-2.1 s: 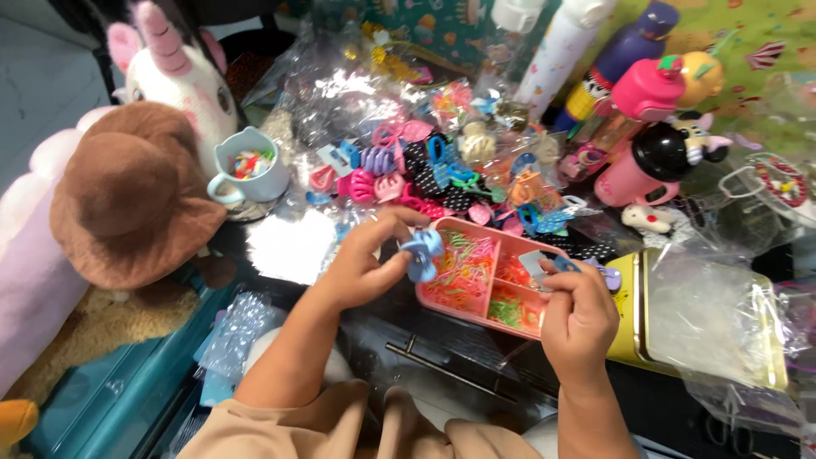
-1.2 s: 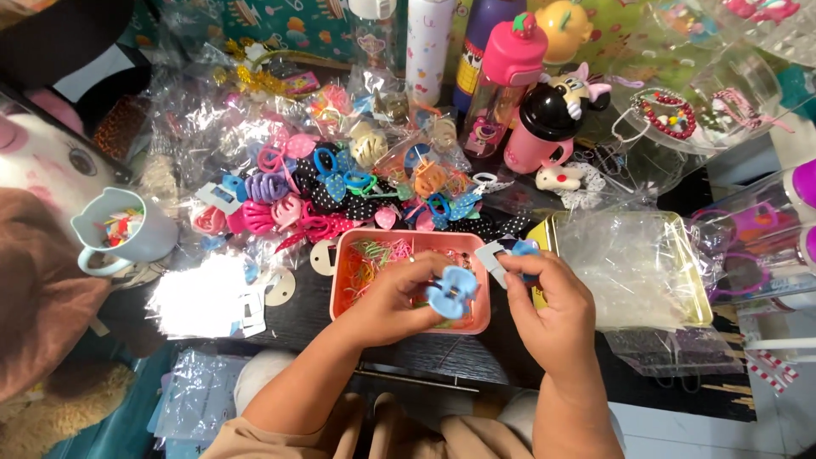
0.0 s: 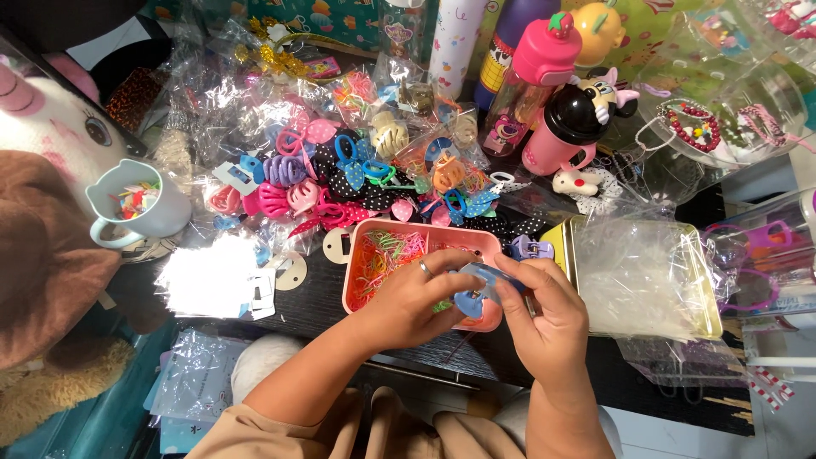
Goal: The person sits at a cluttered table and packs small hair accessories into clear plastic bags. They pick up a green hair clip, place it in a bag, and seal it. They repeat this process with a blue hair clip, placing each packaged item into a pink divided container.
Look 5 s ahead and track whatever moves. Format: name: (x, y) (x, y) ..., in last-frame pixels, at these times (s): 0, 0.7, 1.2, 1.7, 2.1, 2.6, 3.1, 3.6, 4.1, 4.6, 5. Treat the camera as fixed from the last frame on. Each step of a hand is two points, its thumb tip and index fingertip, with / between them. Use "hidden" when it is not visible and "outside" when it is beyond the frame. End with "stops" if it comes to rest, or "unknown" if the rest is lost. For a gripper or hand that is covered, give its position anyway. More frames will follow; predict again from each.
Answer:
light blue claw hair clip: (469, 301) (452, 294) (452, 296) (460, 292) (459, 292) (464, 301) (457, 300) (455, 290) (454, 288) (460, 286) (461, 285)
round blue backing card with tab: (491, 279) (493, 281) (487, 284) (488, 293) (485, 286) (486, 301) (482, 310) (474, 293) stops
left hand: (471, 305)/(478, 283) (458, 306)/(456, 268) (461, 308)/(457, 272) (463, 305)/(462, 284) (447, 300)/(450, 277) (458, 312)/(458, 290) (457, 305)/(456, 286) (454, 300)/(456, 273) (454, 297)/(452, 266) (454, 298)/(461, 274) (453, 297)/(465, 275)
right hand: (501, 283)/(500, 260) (488, 308)/(508, 256) (480, 314)/(499, 257) (488, 313)/(486, 266) (490, 309)/(492, 274) (489, 325)/(477, 288) (487, 320)/(477, 280) (485, 311)/(475, 284) (481, 298)/(478, 291) (493, 312)/(481, 293) (477, 295)/(476, 282)

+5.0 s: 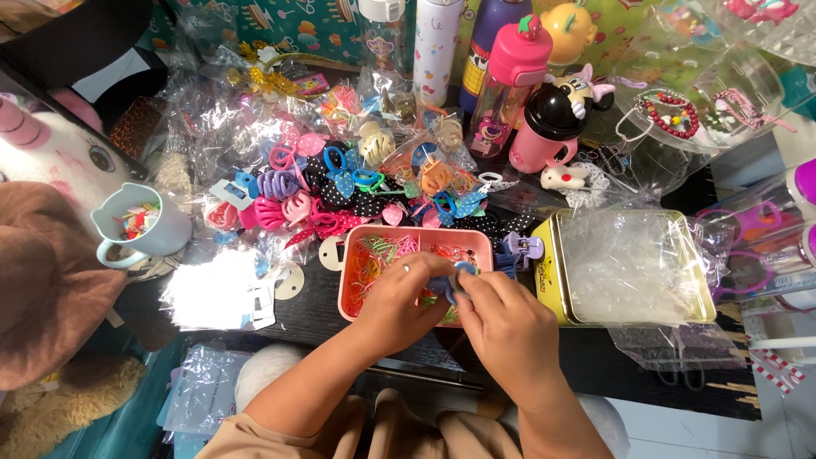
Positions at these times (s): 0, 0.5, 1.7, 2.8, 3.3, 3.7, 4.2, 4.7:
light blue claw hair clip: (446, 283) (437, 269) (437, 279) (434, 278) (443, 295) (446, 297) (438, 269) (437, 268)
round blue backing card with tab: (458, 284) (448, 265) (447, 278) (448, 271) (459, 289) (461, 293) (459, 260) (454, 257)
left hand: (440, 295)/(449, 273) (441, 281)/(436, 250) (436, 289)/(444, 271) (444, 293)/(447, 261) (446, 304)/(450, 268) (450, 309)/(455, 283) (444, 283)/(434, 253) (447, 282)/(432, 250)
right hand: (462, 292)/(460, 279) (451, 269)/(445, 263) (454, 278)/(449, 280) (450, 275)/(443, 270) (474, 287)/(455, 281) (479, 290)/(454, 288) (466, 278)/(471, 251) (464, 273)/(470, 243)

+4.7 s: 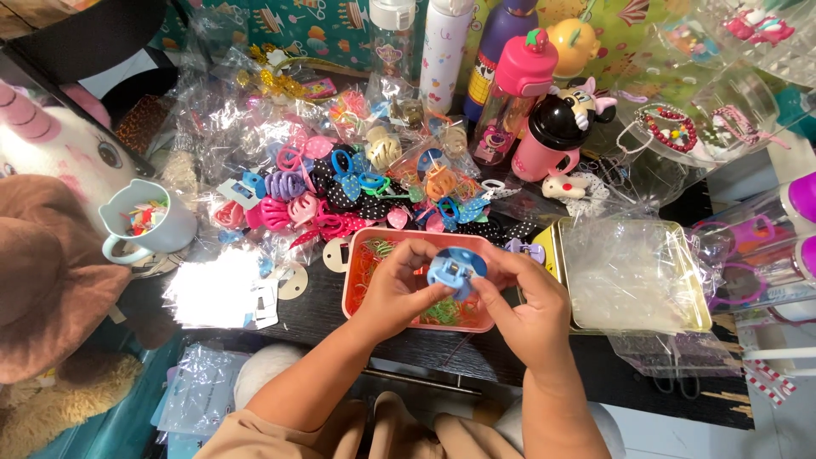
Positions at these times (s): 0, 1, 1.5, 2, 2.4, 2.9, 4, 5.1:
light blue claw hair clip: (447, 274) (459, 276) (464, 283) (454, 278) (454, 277) (444, 274) (461, 306) (469, 309)
round blue backing card with tab: (464, 264) (465, 275) (467, 266) (463, 269) (458, 264) (451, 257) (468, 284) (485, 304)
left hand: (456, 289)/(441, 256) (437, 275)/(433, 274) (438, 280)/(437, 273) (437, 278)/(434, 272) (433, 273)/(435, 266) (450, 296)/(445, 242) (475, 332)/(477, 267) (471, 322)/(479, 269)
right hand: (474, 279)/(481, 250) (477, 300)/(482, 267) (485, 297)/(488, 270) (469, 295)/(472, 269) (466, 294)/(469, 266) (456, 295)/(461, 268) (476, 289)/(476, 282) (472, 330)/(475, 287)

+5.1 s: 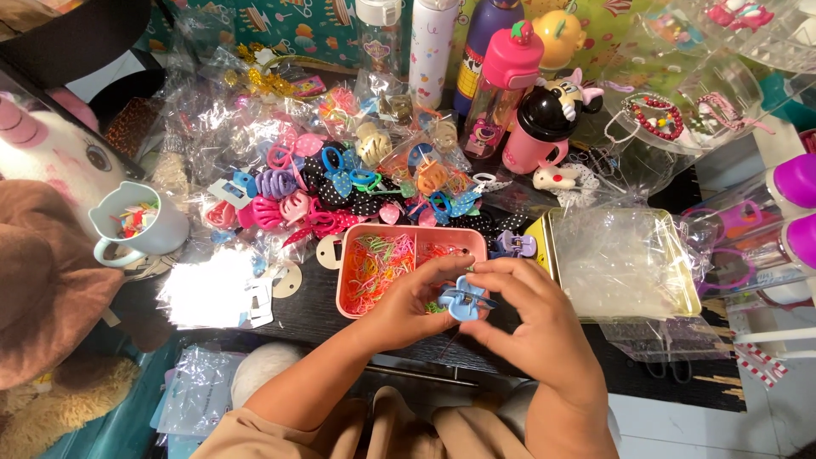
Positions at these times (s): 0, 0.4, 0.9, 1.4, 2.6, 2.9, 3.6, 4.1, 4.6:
light blue claw hair clip: (462, 301) (462, 302) (514, 293) (505, 359) (491, 322) stops
round blue backing card with tab: (477, 295) (475, 294) (537, 292) (520, 353) (512, 311) stops
left hand: (464, 314)/(470, 261) (462, 313)/(468, 260) (456, 307)/(465, 268) (471, 337)/(482, 306) (504, 380)/(516, 356) (548, 365)/(558, 344) (613, 254)/(648, 226) (610, 221)/(624, 216) (632, 217)/(633, 209)
right hand: (464, 321)/(466, 279) (456, 323)/(462, 277) (514, 308)/(525, 274) (500, 376)/(511, 345) (560, 361)/(569, 334) (600, 306)/(620, 274) (589, 315)/(598, 283) (592, 315)/(606, 280) (684, 280)/(764, 258)

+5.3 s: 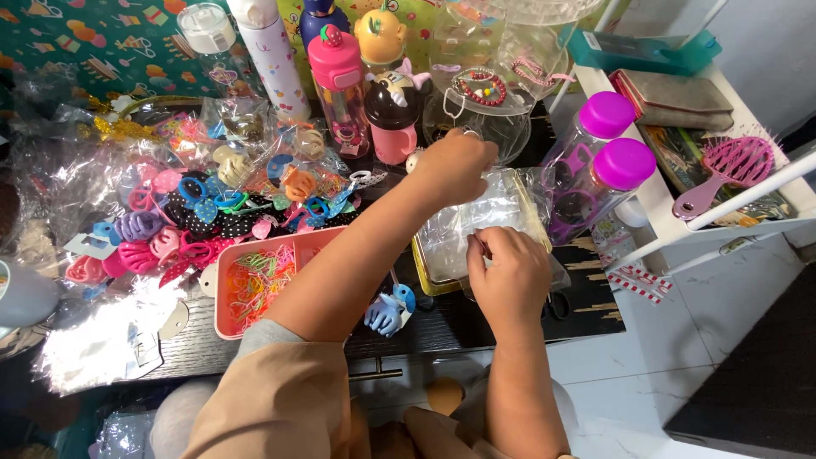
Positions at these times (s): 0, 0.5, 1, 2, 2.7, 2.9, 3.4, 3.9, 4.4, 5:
small clear plastic bag: (469, 214) (473, 208) (465, 197) (446, 235) (370, 239) (323, 272) (302, 326) (298, 339) (309, 327) (302, 313)
left hand: (481, 184)/(483, 171) (467, 166)/(480, 148) (459, 163)/(471, 147) (427, 238)/(418, 248) (350, 225)/(353, 240) (306, 264)/(310, 265) (290, 314)/(296, 318) (284, 365)/(293, 351) (286, 343)/(282, 315) (277, 311)/(291, 288)
right hand: (470, 237)/(478, 248) (438, 249)/(453, 261) (434, 282)/(435, 292) (441, 270)/(437, 254) (448, 248)/(459, 242) (450, 248)/(461, 239) (401, 312)/(404, 294) (291, 363)/(296, 330) (317, 320)/(321, 327) (334, 299)/(324, 285)

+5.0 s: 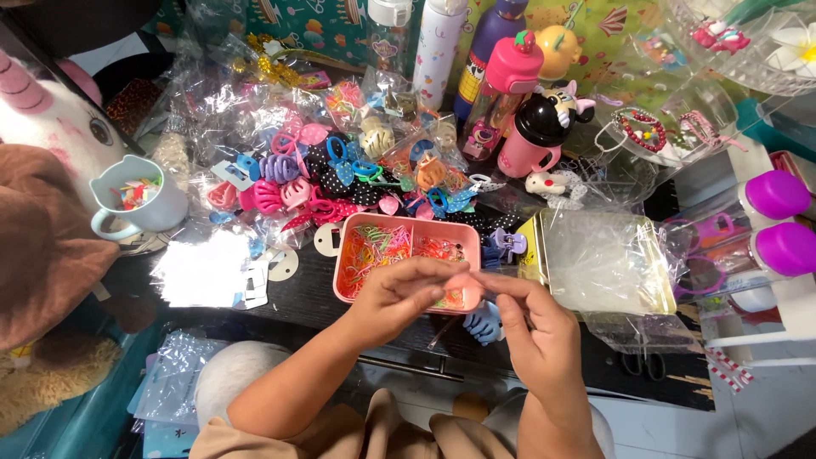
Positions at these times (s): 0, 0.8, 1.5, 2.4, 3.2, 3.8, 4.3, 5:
light blue claw hair clip: (482, 324) (482, 324) (482, 324) (482, 324) (480, 325) (474, 341) (536, 346) (515, 297)
round blue backing card with tab: (495, 312) (495, 312) (495, 312) (495, 312) (499, 310) (493, 336) (566, 338) (546, 299)
small clear plastic bag: (456, 301) (460, 302) (484, 305) (467, 297) (469, 298) (471, 294) (472, 281) (464, 291)
left hand: (442, 293)/(456, 274) (473, 309)/(470, 274) (463, 306)/(475, 290) (457, 305)/(431, 256) (460, 301)/(448, 254) (461, 296)/(446, 245) (454, 298)/(449, 245) (471, 311)/(465, 263)
right hand: (498, 298)/(486, 281) (483, 308)/(464, 295) (462, 333)/(447, 294) (511, 336)/(507, 317) (503, 325)/(506, 312) (500, 336)/(497, 336) (575, 337)/(570, 339) (559, 303)/(558, 309)

